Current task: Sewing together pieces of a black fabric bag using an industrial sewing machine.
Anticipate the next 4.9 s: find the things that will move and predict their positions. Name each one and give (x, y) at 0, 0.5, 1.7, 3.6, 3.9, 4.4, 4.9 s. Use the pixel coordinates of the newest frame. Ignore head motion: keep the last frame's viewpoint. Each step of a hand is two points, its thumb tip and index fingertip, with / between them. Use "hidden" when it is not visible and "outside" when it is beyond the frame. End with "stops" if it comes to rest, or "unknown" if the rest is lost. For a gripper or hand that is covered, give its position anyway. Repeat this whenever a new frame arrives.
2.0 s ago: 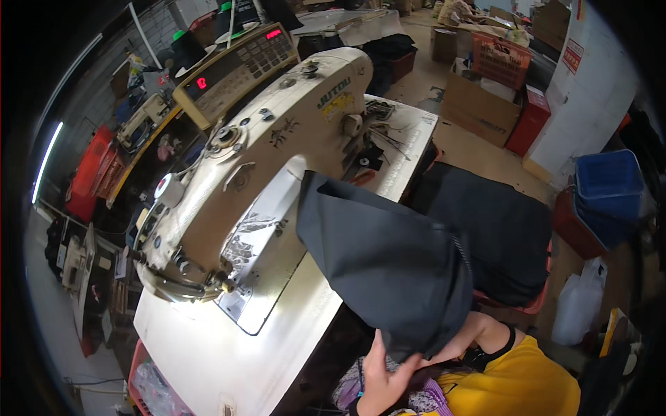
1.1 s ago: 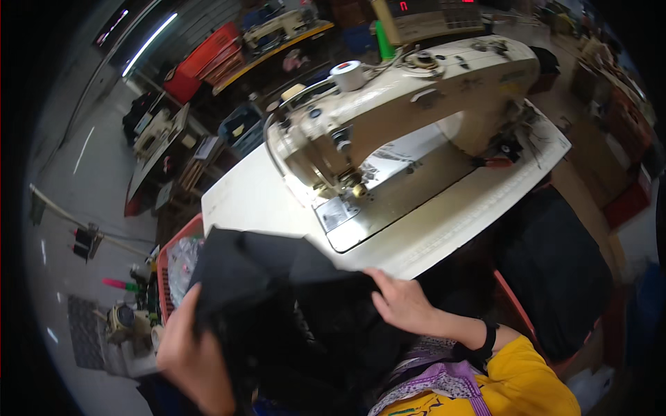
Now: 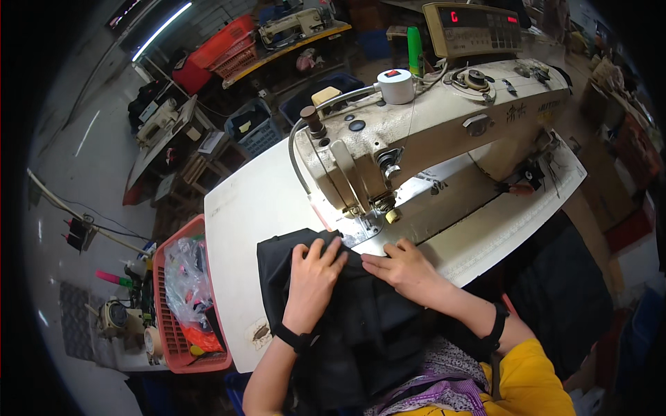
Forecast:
black fabric bag with white logo: (343, 317) (364, 289) (363, 294) (407, 297) (398, 289) (406, 297) (404, 294)
left hand: (329, 270)/(345, 253) (335, 222)/(344, 214) (314, 245)/(323, 226) (387, 277)/(371, 246) (362, 270)/(340, 220) (390, 293)/(379, 264) (388, 283)/(368, 242)
right hand: (385, 273)/(366, 263) (391, 223)/(382, 218) (381, 281)/(366, 259) (391, 273)/(389, 242) (375, 254)/(381, 225) (401, 290)/(391, 251) (399, 288)/(392, 255)

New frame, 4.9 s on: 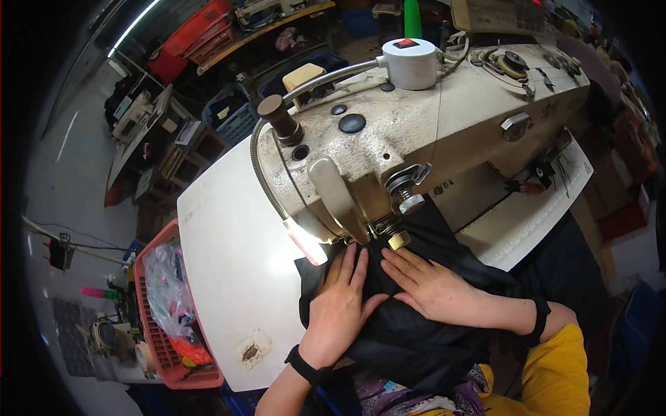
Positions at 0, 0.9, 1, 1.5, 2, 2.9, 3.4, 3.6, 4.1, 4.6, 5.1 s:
black fabric bag with white logo: (404, 307) (409, 298) (410, 298) (408, 278) (406, 281) (396, 275) (395, 276) (391, 274) (381, 263) (381, 241) (372, 262)
left hand: (385, 296)/(361, 250) (390, 287)/(369, 247) (390, 287)/(369, 247) (414, 345)/(399, 339) (410, 330)/(387, 282) (402, 335)/(387, 330) (407, 322)/(378, 274) (398, 308)/(366, 259) (383, 277)/(348, 227) (395, 268)/(363, 230) (402, 344)/(379, 347)
right hand: (397, 299)/(389, 262) (407, 286)/(390, 252) unknown

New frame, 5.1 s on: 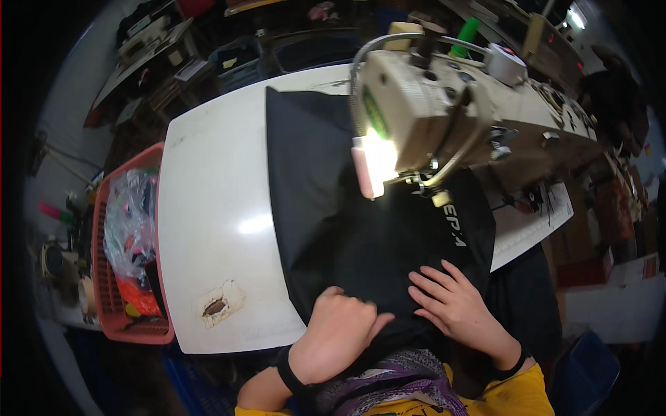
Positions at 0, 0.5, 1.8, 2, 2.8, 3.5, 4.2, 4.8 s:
black fabric bag with white logo: (369, 234) (381, 236) (380, 241) (380, 236) (386, 236) (379, 239) (367, 230) (339, 233)
left hand: (386, 323)/(361, 324) (393, 305)/(378, 251) (382, 310)/(390, 274) (378, 300)/(387, 265) (387, 264)/(369, 221) (370, 286)/(368, 233) (368, 267)/(362, 217) (344, 219)/(329, 200)
right hand: (420, 311)/(415, 289) (417, 322)/(411, 304) (412, 304)/(408, 278) (412, 291)/(408, 268) (408, 314)/(413, 291) (403, 300)/(401, 276) (397, 282)/(393, 262) (382, 235)/(378, 220)

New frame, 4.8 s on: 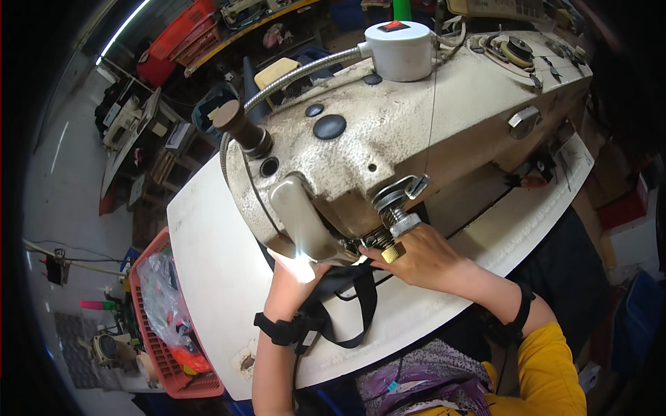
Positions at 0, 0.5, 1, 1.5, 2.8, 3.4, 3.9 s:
black fabric bag with white logo: (338, 272) (329, 269) (286, 267) (237, 208) hidden hidden hidden
black fabric bag with white logo: (562, 270) (562, 270) (562, 270) (562, 270) (562, 270) (567, 277) (613, 274)
left hand: (341, 256)/(325, 239) (343, 263)/(334, 249) (358, 273)/(361, 259) (329, 242)/(326, 236) (246, 226)/(239, 208) (285, 221)/(282, 208) (413, 321)/(414, 308)
right hand: (378, 265)/(371, 251) (391, 251)/(380, 237) (395, 246)/(382, 231) (397, 237)/(392, 229) (569, 283)/(579, 275) (589, 266)/(589, 265) unknown

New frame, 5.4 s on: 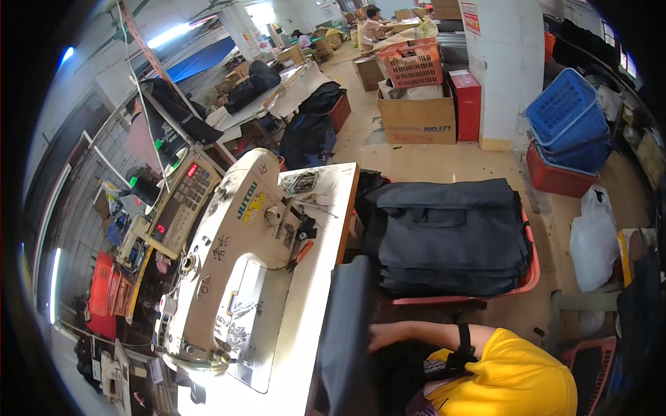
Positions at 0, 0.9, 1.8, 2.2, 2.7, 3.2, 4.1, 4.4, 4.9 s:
black fabric bag with white logo: (349, 338) outside outside outside outside outside outside outside (287, 386)
right hand: (365, 355)/(349, 332) (321, 374)/(294, 365) outside (276, 384)/(273, 379) (279, 376)/(278, 373) (271, 374)/(263, 369) (281, 370)/(263, 372) (282, 372)/(266, 371) (273, 361)/(259, 352)

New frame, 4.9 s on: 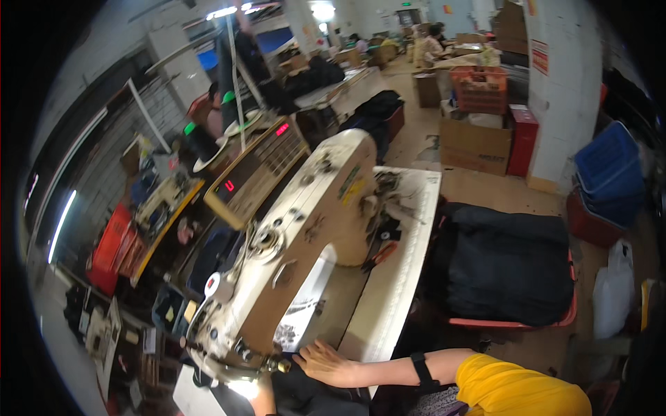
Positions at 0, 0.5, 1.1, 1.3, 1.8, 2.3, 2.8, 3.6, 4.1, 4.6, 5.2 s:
black fabric bag with white logo: (312, 393) (326, 365) (342, 398) (353, 393) (344, 396) (355, 388) (361, 386) (357, 388) (356, 391) (361, 399) (354, 393)
left hand: (259, 360)/(254, 355) (262, 364)/(257, 354) outside/(257, 397) outside/(305, 398) outside outside (332, 390)/(318, 393) (324, 397)/(310, 382) (306, 387)/(277, 375) (339, 398)/(320, 389) (357, 393)/(316, 374)
right hand: (310, 366)/(294, 353) (322, 343)/(317, 335) (348, 391)/(319, 378) (365, 386)/(337, 375) (378, 383)/(348, 367) (360, 370)/(336, 366) (353, 396)/(322, 380) (363, 396)/(339, 386) (339, 390)/(312, 373) (382, 403)/(348, 391) (335, 381)/(311, 366)

